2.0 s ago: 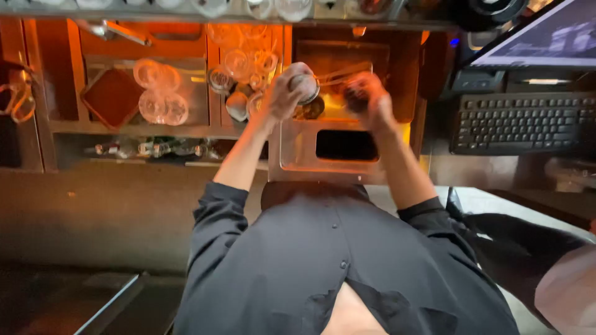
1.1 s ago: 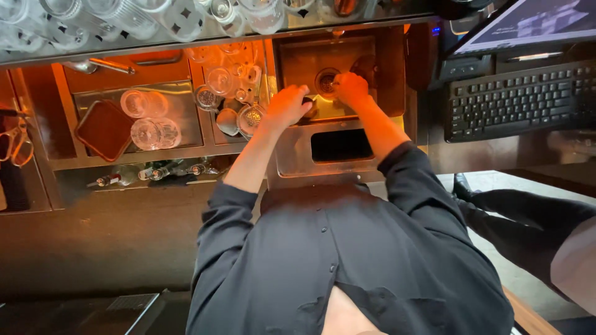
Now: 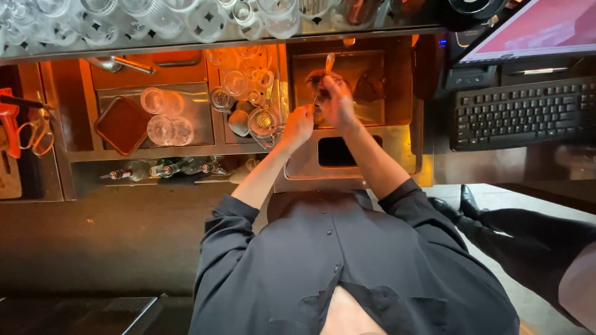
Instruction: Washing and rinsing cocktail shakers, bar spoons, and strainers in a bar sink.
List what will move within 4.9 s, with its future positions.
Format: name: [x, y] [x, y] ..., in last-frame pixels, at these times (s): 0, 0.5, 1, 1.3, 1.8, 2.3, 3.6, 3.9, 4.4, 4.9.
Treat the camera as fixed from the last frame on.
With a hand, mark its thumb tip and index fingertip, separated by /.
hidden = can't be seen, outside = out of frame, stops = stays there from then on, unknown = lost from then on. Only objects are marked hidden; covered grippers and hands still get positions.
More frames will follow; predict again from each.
clear mixing glass: [370, 86] [370, 86] hidden hidden hidden [363, 86] [327, 81] [329, 83] [352, 87] [342, 85]
dark scrubbing sponge: [320, 84] [340, 83] [357, 80] [361, 69] [365, 79] hidden [362, 95] [380, 77] hidden hidden
long metal bar spoon: [321, 86] [333, 94] [323, 104] [320, 100] [295, 117] [263, 105] hidden hidden hidden hidden
left hand: [311, 105]/[312, 110] [305, 120]/[308, 132] [294, 135]/[289, 140] [283, 131]/[279, 136] [266, 132]/[259, 140] [278, 130]/[276, 131] [325, 90]/[294, 68] [320, 88]/[296, 85] [320, 87]/[336, 84] [314, 87]/[335, 76]
right hand: [327, 78]/[320, 74] [349, 73]/[348, 75] [364, 65]/[363, 68] [377, 59]/[368, 61] [355, 78]/[358, 73] [363, 96]/[362, 94] [359, 83]/[360, 77] [380, 64]/[379, 61] [378, 48]/[379, 52] [378, 50]/[381, 42]

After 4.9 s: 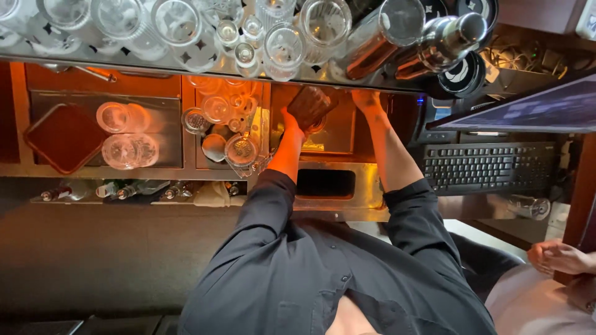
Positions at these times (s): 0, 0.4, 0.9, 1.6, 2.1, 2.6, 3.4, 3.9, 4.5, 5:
clear mixing glass: [311, 106] [316, 104] [314, 106] [311, 113] [319, 115] [308, 117] [328, 124] [322, 126] [316, 127] [326, 126]
dark scrubbing sponge: hidden hidden hidden [343, 118] [338, 116] [317, 121] [321, 131] [316, 131] [311, 134] [321, 133]
left hand: [283, 105]/[305, 97] [288, 101]/[307, 98] [286, 101]/[305, 99] [294, 97]/[278, 90] [299, 93]/[295, 88] [279, 100]/[303, 105] [300, 95]/[314, 104] [298, 99]/[311, 112] [294, 99]/[301, 104] [301, 98]/[309, 95]
right hand: [347, 79]/[350, 72] [350, 81]/[352, 71] [344, 86]/[346, 82] [349, 109]/[344, 106] [336, 121]/[324, 107] [342, 131]/[330, 116] [317, 143]/[303, 127] [322, 142]/[301, 131] [322, 139]/[302, 132] [306, 149]/[293, 136]

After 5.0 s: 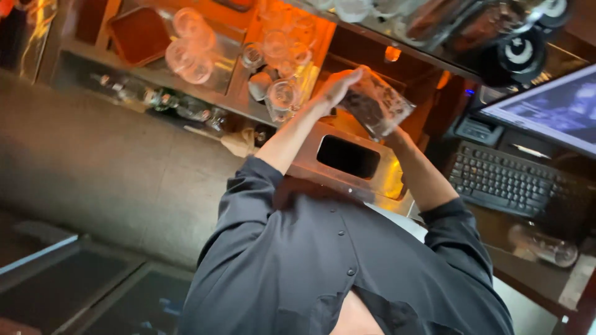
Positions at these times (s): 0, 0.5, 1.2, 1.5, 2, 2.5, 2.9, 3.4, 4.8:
clear mixing glass: [376, 102] [379, 95] [400, 104] [394, 92] [397, 105] [372, 98] [361, 73] [362, 87] [376, 122]
dark scrubbing sponge: [370, 106] [370, 95] [372, 97] [342, 80] [375, 98] [364, 100] [371, 108] [369, 120] [398, 134]
left hand: [359, 70]/[366, 72] [349, 62]/[359, 63] [354, 76]/[360, 60] [330, 65]/[332, 49] [359, 60]/[377, 63] [356, 69]/[364, 78] [337, 55]/[315, 48] [353, 85]/[332, 63] [369, 91]/[361, 96]
right hand: [351, 119]/[341, 103] [393, 119]/[385, 94] [453, 91]/[380, 72] [434, 115]/[388, 78] [356, 119]/[353, 85] [352, 114]/[354, 83] [368, 122]/[365, 95] [380, 102]/[369, 96] [379, 138]/[386, 118]

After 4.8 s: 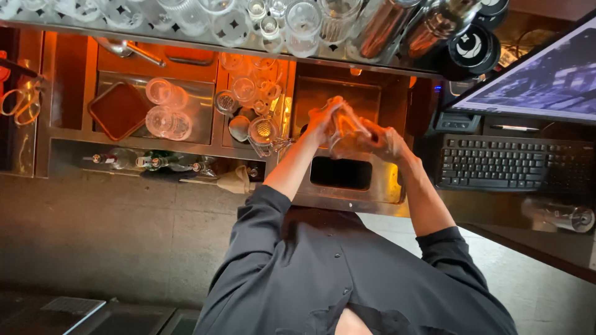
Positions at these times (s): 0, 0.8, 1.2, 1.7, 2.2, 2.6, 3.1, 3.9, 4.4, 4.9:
clear mixing glass: [348, 130] [357, 101] [381, 90] [381, 90] [374, 94] [370, 96] [367, 98] [373, 68] [372, 61] [370, 63]
dark scrubbing sponge: [374, 136] [393, 78] hidden hidden hidden hidden hidden hidden hidden hidden
left hand: [339, 100]/[334, 105] [351, 76]/[351, 71] [374, 32]/[379, 31] [386, 39]/[387, 44] [365, 62]/[373, 66] [377, 55]/[377, 50] [361, 61]/[358, 61] [363, 67]/[354, 55] [362, 66]/[354, 54] [371, 75]/[353, 41]
right hand: [357, 144]/[359, 123] [392, 65]/[390, 75] outside [415, 10]/[414, 4] [398, 28]/[396, 18] [357, 30]/[355, 20] [369, 108]/[366, 94] [393, 54]/[393, 54] [390, 51]/[391, 44] [381, 57]/[380, 55]

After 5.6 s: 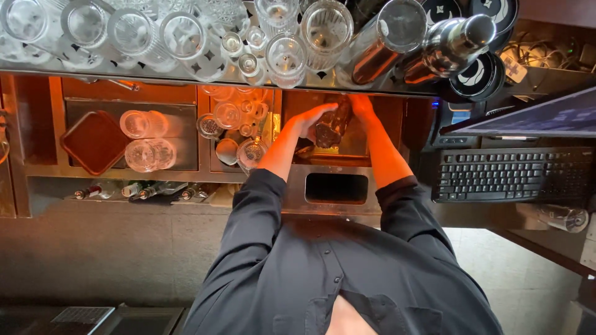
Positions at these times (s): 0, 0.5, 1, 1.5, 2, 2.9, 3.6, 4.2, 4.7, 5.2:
clear mixing glass: [331, 125] [330, 108] [323, 116] [333, 96] [331, 102] [334, 102] [341, 102] [339, 106] [331, 132] [329, 126]
mesh strainer with twisted handle: hidden hidden hidden [306, 142] [297, 153] [303, 133] [306, 102] [307, 102] stops
left hand: [338, 107]/[342, 126] [310, 105]/[309, 102] [303, 103]/[294, 94] [309, 126]/[305, 115] [270, 169]/[267, 155] [278, 153]/[277, 152] [296, 120]/[289, 109] [294, 125]/[289, 116] [300, 115]/[301, 108] [285, 110]/[288, 104]
right hand: [349, 90]/[342, 92] [343, 81]/[340, 76] [332, 116]/[337, 110] [329, 113]/[334, 109] [329, 115]/[334, 113] [331, 111]/[334, 106] [332, 112]/[336, 101] [332, 118]/[334, 111] [321, 125]/[322, 124] [345, 103]/[336, 107]

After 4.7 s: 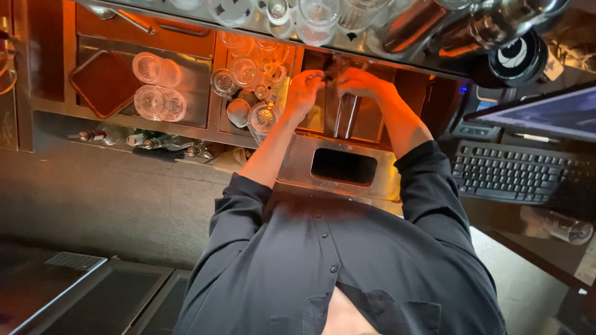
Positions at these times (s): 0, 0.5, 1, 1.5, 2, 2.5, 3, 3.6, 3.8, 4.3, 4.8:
clear mixing glass: [348, 104] [348, 97] [364, 85] [352, 95] [351, 86] [367, 86] [368, 86] [374, 76] [375, 77] [353, 91] [352, 94]
left hand: [320, 80]/[322, 73] [306, 73]/[309, 68] [306, 78]/[302, 67] [308, 82]/[301, 76] [318, 99]/[317, 89] [342, 89]/[345, 88] [354, 88]/[351, 93] [340, 103]/[330, 90] [325, 89]/[312, 76] [331, 84]/[333, 77] [339, 86]/[335, 72]
right hand: [340, 95]/[341, 95] [369, 74]/[359, 76] [391, 70]/[387, 73] [357, 83]/[358, 83] [350, 95]/[351, 88] [354, 104]/[358, 94] [351, 102]/[387, 77] [363, 90]/[392, 70] [364, 93]/[395, 70] [350, 111]/[372, 84] [351, 120]/[375, 86]

